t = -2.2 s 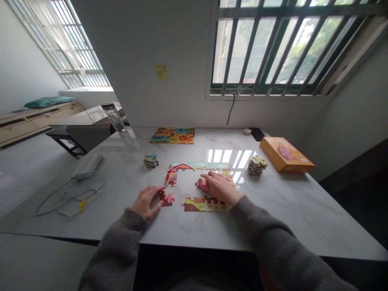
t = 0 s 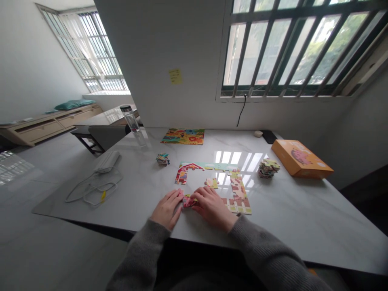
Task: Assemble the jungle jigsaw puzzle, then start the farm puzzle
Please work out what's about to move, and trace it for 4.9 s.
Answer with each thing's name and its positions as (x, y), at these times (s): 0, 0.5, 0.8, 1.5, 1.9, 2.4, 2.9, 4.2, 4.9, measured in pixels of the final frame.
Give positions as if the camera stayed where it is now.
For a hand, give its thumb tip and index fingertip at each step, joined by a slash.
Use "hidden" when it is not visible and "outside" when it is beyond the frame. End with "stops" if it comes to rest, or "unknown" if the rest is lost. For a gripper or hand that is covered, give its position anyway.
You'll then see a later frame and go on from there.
brown and pink corner puzzle piece: (179, 195) (175, 197) (172, 199) (174, 198) (177, 199) stops
left hand: (179, 206)/(185, 195) (175, 211)/(183, 200) (176, 211)/(185, 200) (187, 214)/(192, 201) (189, 215)/(194, 203) (191, 219)/(195, 202) (192, 220)/(194, 201) (204, 179)/(206, 175) (205, 177)/(207, 172)
right hand: (193, 207)/(191, 200) (189, 209)/(186, 202) (189, 207)/(188, 204) (201, 216)/(192, 210) (200, 216)/(192, 209) (199, 216)/(192, 209) (210, 194)/(203, 187) (213, 182)/(212, 180) (214, 174)/(214, 172)

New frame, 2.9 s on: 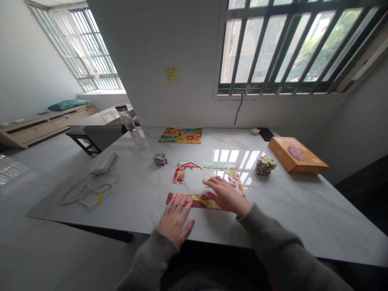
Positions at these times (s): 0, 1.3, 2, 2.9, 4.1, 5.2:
yellow-green edge puzzle piece: (208, 181) (206, 180) (207, 177) (179, 182) (177, 188) (177, 188)
left hand: (190, 219)/(192, 201) (201, 178)/(203, 174) (202, 176)/(204, 171) (175, 186)/(178, 182) (173, 194)/(177, 188) (173, 194)/(178, 190)
right hand: (208, 193)/(201, 186) (211, 181)/(210, 179) (211, 173)/(211, 171) (209, 182)/(205, 176) (193, 195)/(189, 194) (183, 206)/(182, 201)

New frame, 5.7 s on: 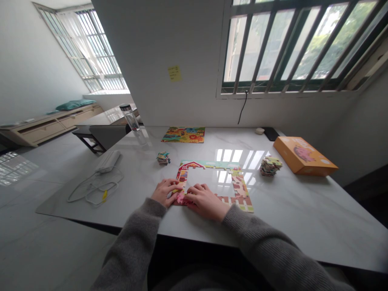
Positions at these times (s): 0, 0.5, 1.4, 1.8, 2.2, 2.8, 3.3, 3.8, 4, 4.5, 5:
brown and pink corner puzzle piece: (178, 200) (178, 200) (179, 200) (177, 200) (177, 199) (183, 200) (186, 199) stops
pink pig edge puzzle piece: (186, 200) (189, 200) (193, 200) (192, 200) (192, 200) (197, 199) (201, 200) (207, 199) stops
yellow-green edge puzzle piece: (179, 188) (180, 188) (182, 188) (179, 188) (179, 188) (185, 188) (188, 188) stops
left hand: (176, 192)/(181, 190) (179, 191)/(183, 185) (185, 174)/(185, 166) (179, 175)/(182, 169) (172, 177)/(179, 171) (179, 179)/(186, 173) (183, 178)/(189, 173) (182, 177)/(187, 170) (183, 177)/(189, 172) (185, 179)/(191, 174) (187, 176)/(192, 172)
right hand: (186, 205)/(186, 201) (187, 204)/(185, 201) (233, 181)/(230, 171) (233, 181)/(231, 172) (236, 180)/(232, 172) (242, 179)/(238, 171) (245, 180)/(241, 172) (250, 176)/(244, 167) (268, 165)/(268, 155) (261, 164)/(263, 155) (264, 163)/(261, 155)

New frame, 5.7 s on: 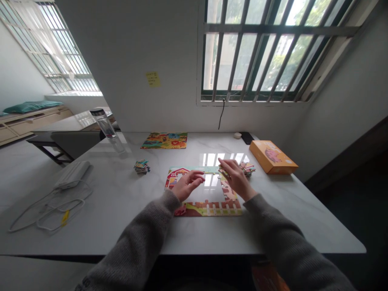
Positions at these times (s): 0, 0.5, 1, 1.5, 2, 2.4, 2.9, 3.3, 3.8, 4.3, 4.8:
small stack of puzzle pieces: (226, 172) (201, 182) (201, 182) (198, 181) (200, 188) (198, 219) (200, 232) stops
lime green puzzle piece: hidden hidden hidden (198, 180) (200, 188) (198, 219) (200, 231) (199, 220) (196, 184) (198, 178) (199, 180)
left hand: (201, 180)/(203, 174) (202, 183)/(204, 172) (194, 189)/(200, 180) (194, 185)/(197, 177) (196, 187)/(198, 177) (196, 227)/(197, 203) (199, 242)/(199, 220) (197, 229)/(194, 210) (195, 191)/(195, 178) (192, 178)/(195, 172) (194, 187)/(197, 172)
right hand: (223, 171)/(218, 158) (201, 187)/(194, 172) (207, 183)/(201, 173) (206, 183)/(198, 176) (204, 185)/(202, 180) (202, 212)/(202, 208) (208, 225)/(205, 223) (208, 207)/(204, 203) (199, 183)/(194, 176) (199, 179)/(202, 183) (197, 183)/(199, 186)

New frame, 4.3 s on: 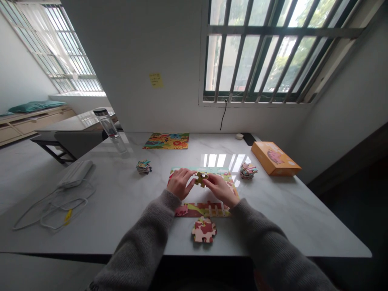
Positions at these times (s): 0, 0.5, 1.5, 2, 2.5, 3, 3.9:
lime green puzzle piece: (201, 179) (201, 180) (197, 188) (197, 188) (201, 190) (211, 184) (217, 177)
left hand: (195, 179)/(197, 173) (196, 187)/(199, 173) (194, 192)/(194, 184) (194, 192)/(194, 184) (198, 194)/(197, 186) (208, 188)/(208, 181) (215, 181)/(213, 174)
right hand: (201, 180)/(204, 184) (200, 184)/(201, 186) (211, 184)/(207, 182) (231, 178)/(227, 178) (229, 179)/(224, 179) (228, 179)/(224, 179) (225, 182)/(222, 176)

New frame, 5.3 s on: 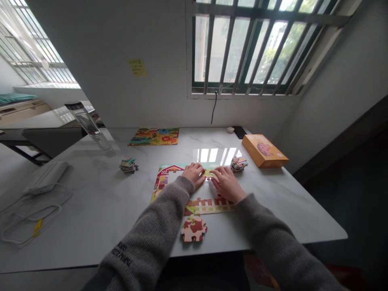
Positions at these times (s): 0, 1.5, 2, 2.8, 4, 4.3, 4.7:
brown and peach patched puzzle piece: (194, 228) (194, 227) (191, 172) (192, 178) stops
left hand: (206, 177)/(206, 172) (184, 236)/(184, 220) (185, 179)/(190, 167) (190, 183)/(192, 173) (189, 183)/(192, 173) (187, 182)/(192, 176) (190, 186)/(189, 171)
right hand: (212, 180)/(209, 176) (199, 238)/(192, 221) (196, 179)/(192, 168) (196, 173)/(193, 168) (204, 168)/(201, 166) (198, 175)/(195, 166) (198, 172)/(200, 174)

